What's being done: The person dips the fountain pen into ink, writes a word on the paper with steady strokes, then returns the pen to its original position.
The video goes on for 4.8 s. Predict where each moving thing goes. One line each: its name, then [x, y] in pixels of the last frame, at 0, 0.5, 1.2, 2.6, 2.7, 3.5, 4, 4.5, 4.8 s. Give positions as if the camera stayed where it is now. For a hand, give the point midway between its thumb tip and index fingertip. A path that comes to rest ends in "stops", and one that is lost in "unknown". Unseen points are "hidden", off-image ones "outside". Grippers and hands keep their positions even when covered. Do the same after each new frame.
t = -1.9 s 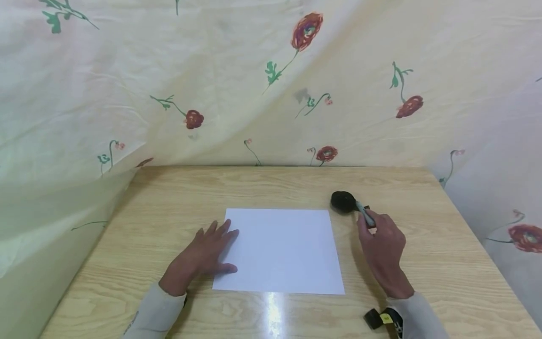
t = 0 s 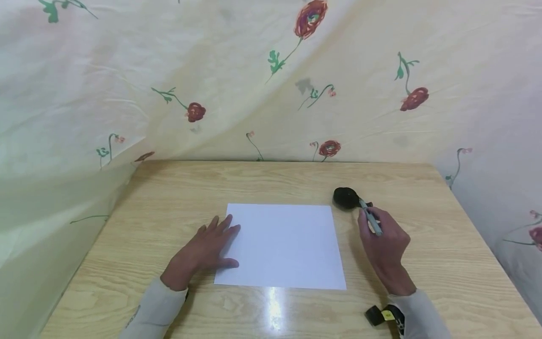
grey pen: [370, 217] [371, 222] [371, 221] [366, 199] [367, 200] [330, 203] [281, 201] [254, 210] [255, 213]
right hand: [376, 210] [376, 212] [371, 211] [363, 194] [363, 193] [328, 191] [277, 192] [252, 207] [253, 213]

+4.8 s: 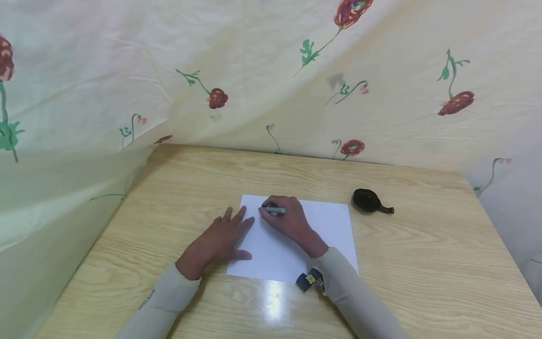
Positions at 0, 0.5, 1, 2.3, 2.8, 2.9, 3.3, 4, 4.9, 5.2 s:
grey pen: [272, 210] [273, 210] [274, 210] [285, 211] [289, 209] [290, 209] [297, 209] [301, 210] [308, 214] [313, 215]
right hand: [270, 209] [272, 211] [272, 211] [282, 212] [286, 211] [287, 211] [293, 210] [297, 211] [304, 216] [308, 217]

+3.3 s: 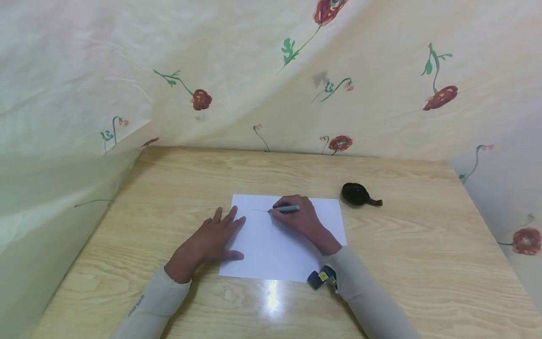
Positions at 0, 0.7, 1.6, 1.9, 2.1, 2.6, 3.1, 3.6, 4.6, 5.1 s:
grey pen: [285, 209] [288, 209] [296, 214] [301, 215] [303, 216] [310, 218] [320, 219] [328, 221] [339, 221] [337, 219]
right hand: [281, 210] [285, 211] [292, 216] [296, 217] [299, 218] [304, 219] [313, 221] [322, 221] [333, 222] [329, 219]

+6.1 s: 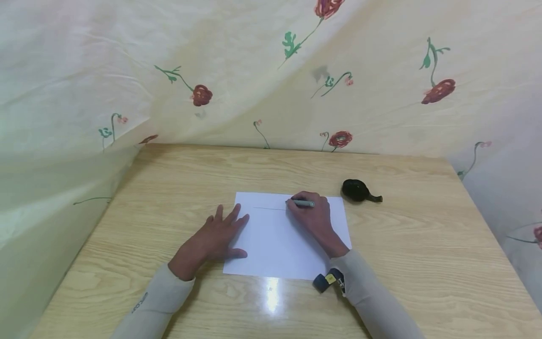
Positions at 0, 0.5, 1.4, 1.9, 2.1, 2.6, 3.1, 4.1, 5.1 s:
grey pen: [300, 202] [299, 204] [302, 207] [301, 211] [301, 212] [299, 216] [297, 219] [293, 231] [279, 244]
right hand: [299, 201] [299, 202] [300, 206] [300, 210] [300, 211] [298, 213] [295, 217] [291, 227] [275, 242]

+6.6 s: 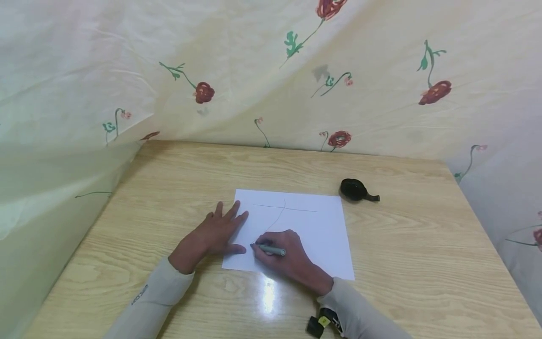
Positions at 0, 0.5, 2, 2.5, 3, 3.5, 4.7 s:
grey pen: [268, 249] [295, 220] [300, 218] [303, 221] [305, 225] [307, 228] [314, 240]
right hand: [263, 246] [292, 215] [298, 213] [300, 216] [301, 219] [303, 223] [309, 234]

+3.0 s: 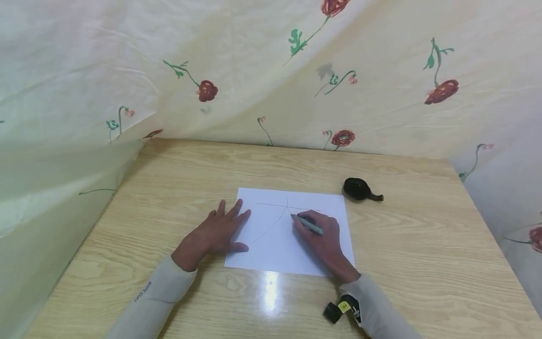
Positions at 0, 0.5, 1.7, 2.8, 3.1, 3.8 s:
grey pen: [307, 224] [309, 228] [316, 240] [326, 253] [328, 257] [331, 260]
right hand: [304, 218] [305, 222] [311, 234] [320, 246] [322, 250] [324, 253]

